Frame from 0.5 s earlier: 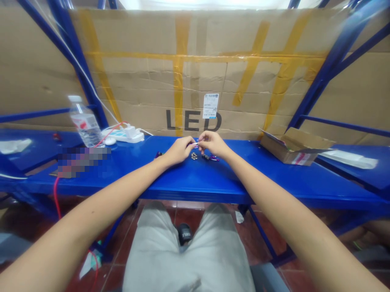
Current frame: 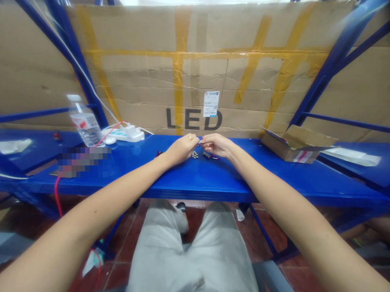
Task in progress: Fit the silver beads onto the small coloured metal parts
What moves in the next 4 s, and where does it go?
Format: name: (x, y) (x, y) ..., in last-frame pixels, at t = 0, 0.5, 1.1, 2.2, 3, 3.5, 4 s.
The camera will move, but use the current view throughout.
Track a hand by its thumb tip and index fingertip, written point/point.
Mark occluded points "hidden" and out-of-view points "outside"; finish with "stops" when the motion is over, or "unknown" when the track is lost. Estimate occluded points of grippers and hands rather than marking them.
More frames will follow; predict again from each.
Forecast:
left hand: (196, 144)/(198, 146) (196, 144)/(198, 146) (197, 143)/(198, 144) (199, 145)/(198, 149) (198, 145)/(198, 149) (195, 141)/(197, 141) (192, 141)/(193, 140)
right hand: (199, 144)/(207, 140) (199, 144)/(205, 140) (199, 144)/(203, 138) (202, 144)/(206, 140) (202, 144)/(206, 139) (212, 138)/(211, 139) (219, 152)/(214, 151)

